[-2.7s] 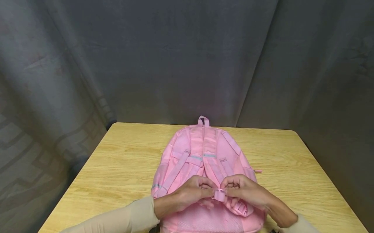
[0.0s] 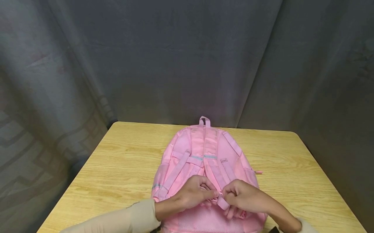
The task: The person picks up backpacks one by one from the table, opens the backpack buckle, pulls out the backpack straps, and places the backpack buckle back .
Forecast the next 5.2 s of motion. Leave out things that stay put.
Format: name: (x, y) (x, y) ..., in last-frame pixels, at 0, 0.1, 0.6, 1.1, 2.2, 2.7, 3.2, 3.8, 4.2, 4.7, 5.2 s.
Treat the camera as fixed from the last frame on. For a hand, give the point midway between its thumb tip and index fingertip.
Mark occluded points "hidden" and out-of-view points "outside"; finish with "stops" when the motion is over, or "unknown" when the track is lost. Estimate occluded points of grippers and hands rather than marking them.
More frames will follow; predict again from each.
pink backpack chest strap with buckle: (221, 198) (221, 198) (220, 198) (219, 195) (216, 192) (217, 196) (217, 197) (215, 193) stops

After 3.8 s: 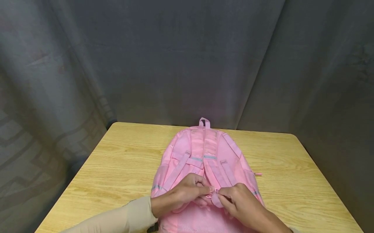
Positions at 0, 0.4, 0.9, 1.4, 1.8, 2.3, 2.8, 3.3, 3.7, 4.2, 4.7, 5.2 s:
left hand: (216, 194) (217, 196) (215, 196) (215, 196) (214, 194) (216, 195) (215, 195) (213, 192) (211, 191) (208, 189) stops
right hand: (225, 204) (224, 204) (225, 205) (224, 204) (229, 198) (222, 189) (219, 197) (222, 197) (225, 197) (230, 196) (235, 195) (237, 196)

